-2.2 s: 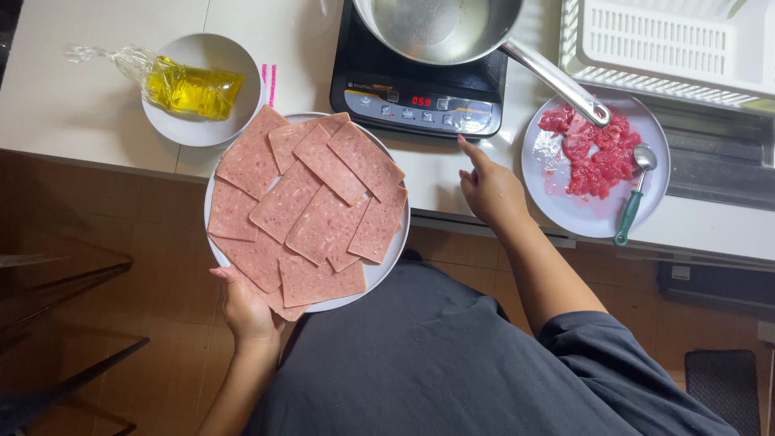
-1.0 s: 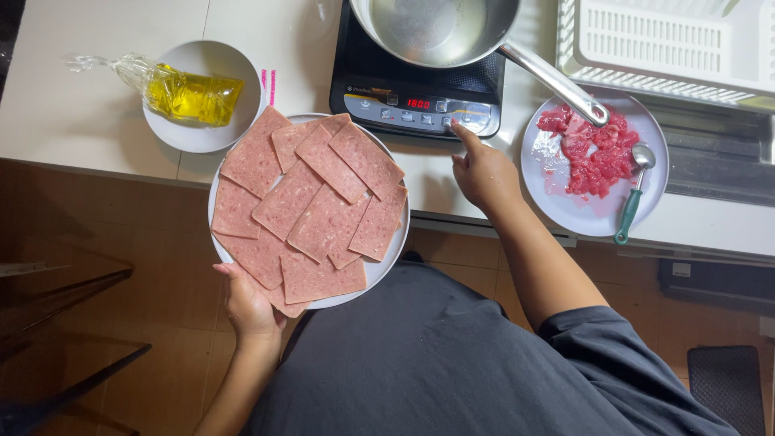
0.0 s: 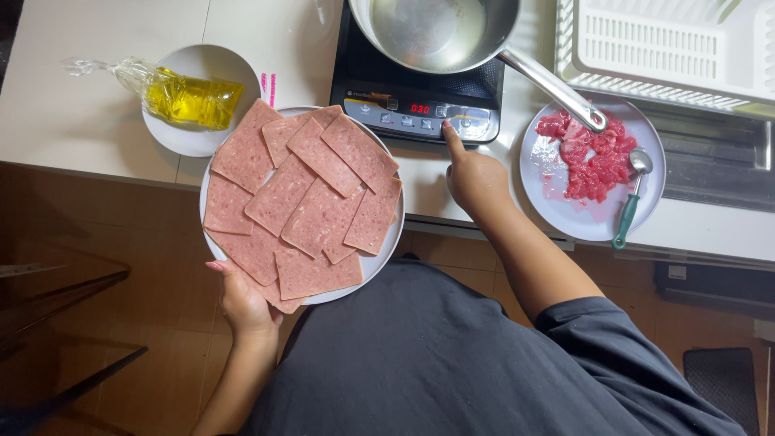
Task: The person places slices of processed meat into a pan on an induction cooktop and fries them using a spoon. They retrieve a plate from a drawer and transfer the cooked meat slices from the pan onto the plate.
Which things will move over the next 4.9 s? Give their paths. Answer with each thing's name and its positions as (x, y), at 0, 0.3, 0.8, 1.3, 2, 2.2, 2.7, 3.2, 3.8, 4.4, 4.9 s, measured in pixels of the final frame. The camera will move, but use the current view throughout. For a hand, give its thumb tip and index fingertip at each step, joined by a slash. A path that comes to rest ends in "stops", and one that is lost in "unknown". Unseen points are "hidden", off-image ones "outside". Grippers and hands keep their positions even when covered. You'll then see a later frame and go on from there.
white plate of processed meat slices: (303, 206) (303, 206) (308, 206) (321, 198) (318, 206) (312, 208) (324, 195) (318, 189) (317, 184) (322, 186) (326, 187)
green-handled metal spoon: (634, 196) (634, 196) (634, 196) (634, 185) (671, 104) (591, 91) (438, 159) (413, 171) (417, 184) (413, 181) (436, 165)
pink processed meat slice: (360, 151) (360, 152) (367, 151) (382, 147) (377, 153) (370, 152) (396, 144) (384, 137) (379, 142) (375, 152) (376, 152)
pink processed meat slice: (323, 157) (325, 157) (330, 157) (348, 151) (341, 159) (333, 160) (352, 151) (341, 144) (335, 137) stops
pink processed meat slice: (292, 130) (293, 128) (298, 127) (319, 121) (311, 130) (300, 131) (324, 117) (312, 114) (310, 107) (318, 108) (320, 109)
pink processed meat slice: (246, 148) (247, 148) (254, 147) (272, 136) (266, 146) (256, 149) (275, 129) (264, 127) (263, 123) (271, 121) (273, 125)
left hand: (208, 264)/(237, 235) (208, 263)/(237, 233) (213, 262)/(243, 229) (228, 250)/(253, 227) (224, 258)/(255, 232) (220, 264)/(242, 237) (232, 250)/(261, 223) (234, 249)/(259, 222) (237, 245)/(264, 227) (240, 239)/(266, 223) (239, 239)/(265, 215)
right hand: (457, 170)/(447, 123) (454, 176)/(449, 124) (457, 168)/(455, 130) (616, 204)/(645, 196) (648, 144)/(654, 132) (577, 119)/(592, 110) (478, 163)/(477, 141) (459, 182)/(456, 149) (451, 183)/(457, 186) (446, 188)/(441, 178) (490, 172)/(491, 165)

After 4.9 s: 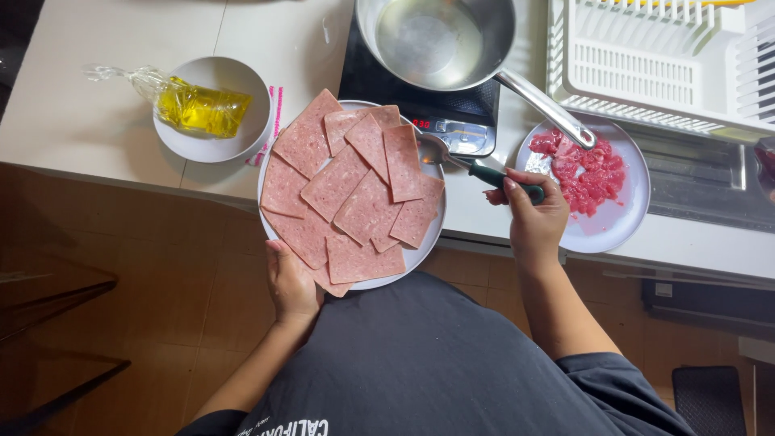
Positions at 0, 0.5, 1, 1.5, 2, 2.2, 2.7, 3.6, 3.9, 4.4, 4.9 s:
white plate of processed meat slices: (352, 195) (355, 200) (357, 199) (351, 198) (352, 196) (358, 197) (369, 200) (381, 229) (388, 232) (403, 238) (393, 252)
green-handled metal spoon: (472, 168) (462, 190) (496, 128) (484, 35) (484, 36) (513, 24) (502, 167) (468, 198) (478, 199) (499, 181) (519, 70)
pink processed meat slice: (403, 162) (400, 184) (426, 114) (426, 28) (420, 29) (403, 56) stops
pink processed meat slice: (368, 145) (367, 143) (380, 154) (373, 149) (378, 149) (384, 149) (401, 160) (389, 215) (405, 218) (438, 204) (462, 79)
pink processed meat slice: (351, 122) (352, 128) (366, 125) (352, 120) (358, 120) (362, 120) (382, 128) (409, 165) (408, 167) (394, 174) (401, 184)
pink processed meat slice: (306, 136) (309, 141) (309, 138) (299, 137) (304, 135) (311, 132) (331, 134) (349, 159) (348, 166) (351, 180) (341, 191)
left hand: (269, 242)/(292, 221) (275, 245)/(293, 221) (268, 243)/(290, 218) (263, 243)/(284, 218) (265, 239)/(289, 219) (269, 236)/(292, 216) (279, 232)/(303, 209) (292, 247)/(314, 233) (296, 254)/(314, 233) (313, 281)/(327, 249) (305, 298)/(323, 264)
right hand: (510, 181)/(511, 175) (501, 188)/(501, 185) (547, 129)/(553, 124) (528, 23)/(528, 22) (519, 25)/(520, 25) (550, 23)/(553, 18) (540, 172)/(553, 170) (517, 193)/(521, 191) (524, 194)/(523, 193) (551, 176)/(546, 172) (572, 76)/(570, 66)

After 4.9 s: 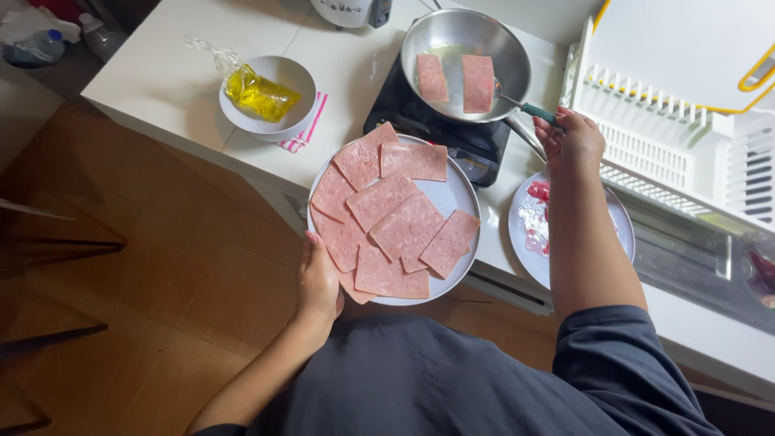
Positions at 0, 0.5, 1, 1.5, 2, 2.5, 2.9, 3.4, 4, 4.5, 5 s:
white plate of processed meat slices: (394, 219) (350, 228) (359, 222) (388, 225) (406, 236) (413, 242) (411, 227) (393, 212) (335, 213) (327, 210) (318, 210)
green-handled metal spoon: (523, 107) (507, 85) (533, 75) (572, 145) (514, 227) (495, 204) (504, 184) (537, 109) (525, 80) (534, 67) (510, 91)
pink processed meat slice: (477, 84) (469, 74) (460, 53) stops
pink processed meat slice: (413, 161) (360, 166) (374, 162) (406, 169) (428, 182) (442, 188) (453, 157) (494, 74) (496, 66) (485, 59) (475, 56)
pink processed meat slice: (363, 156) (310, 168) (323, 162) (357, 164) (378, 174) (394, 176) (389, 161) (372, 147) (299, 154) (290, 152) (279, 154)
left hand: (310, 234)/(330, 219) (264, 255)/(290, 237) (273, 242)/(294, 230) (306, 240)/(321, 225) (328, 258)/(344, 244) (332, 250)/(352, 241) (326, 232)/(346, 218) (307, 224)/(321, 210) (246, 244)/(270, 225) (237, 242)/(263, 223) (225, 243)/(252, 224)
right hand: (563, 117)/(563, 110) (534, 87)/(534, 82) (557, 79)/(559, 73) (619, 161)/(626, 157) (543, 237)/(547, 232) (539, 210)/(540, 203) (550, 193)/(548, 187) (581, 120)/(582, 123) (528, 74)/(539, 81) (542, 78)/(548, 74) (513, 96)/(515, 91)

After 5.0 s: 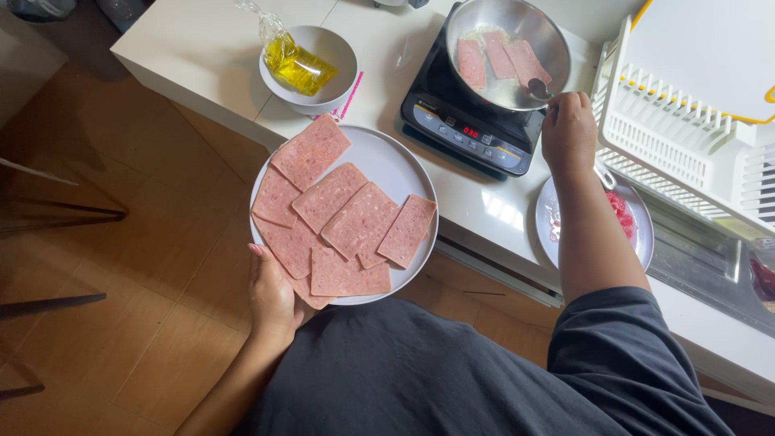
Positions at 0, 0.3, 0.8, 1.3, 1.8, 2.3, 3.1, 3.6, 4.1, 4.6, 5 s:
white plate of processed meat slices: (345, 214) (344, 213) (344, 221) (385, 204) (406, 225) (410, 246) (419, 235) (423, 236) (424, 232) (425, 236) (424, 253)
green-handled metal spoon: (550, 104) (569, 87) (567, 84) (617, 104) (502, 189) (493, 199) (553, 147) (551, 114) (550, 105) (601, 162) (599, 245)
pink processed meat slice: (310, 153) (311, 150) (313, 158) (365, 136) (404, 149) (426, 173) (499, 94) (503, 88) (490, 101) (489, 109) (489, 109)
left hand: (250, 244)/(275, 223) (251, 243)/(276, 226) (250, 247)/(274, 226) (296, 215)/(313, 202) (317, 219)/(341, 205) (326, 226)/(349, 215) (328, 219)/(349, 207) (333, 214)/(360, 205) (336, 213)/(360, 208) (341, 223)/(358, 212) (339, 244)/(359, 233)
right hand: (553, 109)/(555, 105) (574, 102)/(570, 94) (576, 85)/(578, 81) (658, 121)/(675, 109) (546, 196)/(556, 190) (545, 209)/(551, 194) (598, 174)/(602, 159) (598, 119)/(603, 114) (575, 96)/(580, 93) (643, 196)/(645, 186) (641, 291)/(644, 277)

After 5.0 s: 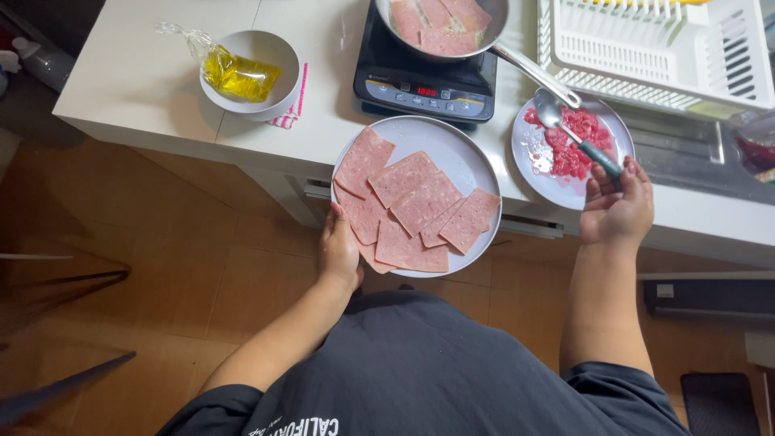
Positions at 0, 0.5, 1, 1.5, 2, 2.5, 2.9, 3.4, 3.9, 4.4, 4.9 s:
white plate of processed meat slices: (417, 196) (443, 254) (488, 328) (480, 349) (449, 330) (440, 321) (431, 307) (444, 302) (559, 277) (666, 219) (687, 198)
green-handled metal spoon: (581, 144) (584, 243) (665, 343) (591, 361) (552, 342) (544, 327) (529, 307) (539, 308) (659, 304) outside outside
left hand: (334, 206)/(351, 195) (363, 269)/(378, 253) (416, 365)/(424, 337) (408, 397)/(415, 364) (371, 374)/(380, 343) (357, 365)/(374, 336) (348, 348)/(363, 323) (363, 333)/(377, 312) (498, 276)/(501, 266) (628, 232)/(619, 220) (662, 213)/(649, 205)
right hand: (632, 175)/(631, 162) (635, 270)/(632, 257) (722, 380)/(717, 364) (654, 380)/(643, 365) (613, 358)/(601, 344) (613, 339)/(596, 328) (593, 320)/(578, 309) (600, 327)/(584, 309) (721, 335)/(710, 315) outside outside

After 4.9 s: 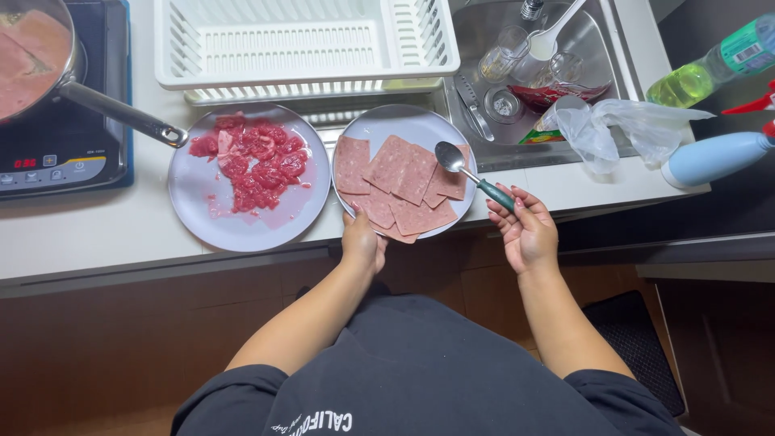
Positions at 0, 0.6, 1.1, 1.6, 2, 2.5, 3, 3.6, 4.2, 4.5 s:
green-handled metal spoon: (481, 183) (453, 151) (444, 134) (321, 149) (431, 155) (440, 161) (450, 117) (160, 158) (46, 151) outside
left hand: (360, 207)/(359, 196) (356, 215)/(344, 202) (318, 267)/(324, 259) (254, 272)/(261, 269) (250, 270)/(258, 268) (257, 302)/(263, 300) (236, 422)/(231, 427) (154, 426)/(154, 425) (91, 435)/(95, 435) (81, 413)/(84, 412)
right hand: (520, 200)/(515, 191) (483, 168)/(476, 156) (475, 146)/(467, 132) (358, 151)/(347, 137) (458, 161)/(456, 154) (456, 181)/(460, 166) (471, 145)/(468, 131) (202, 214)/(195, 189) (84, 211)/(79, 177) outside

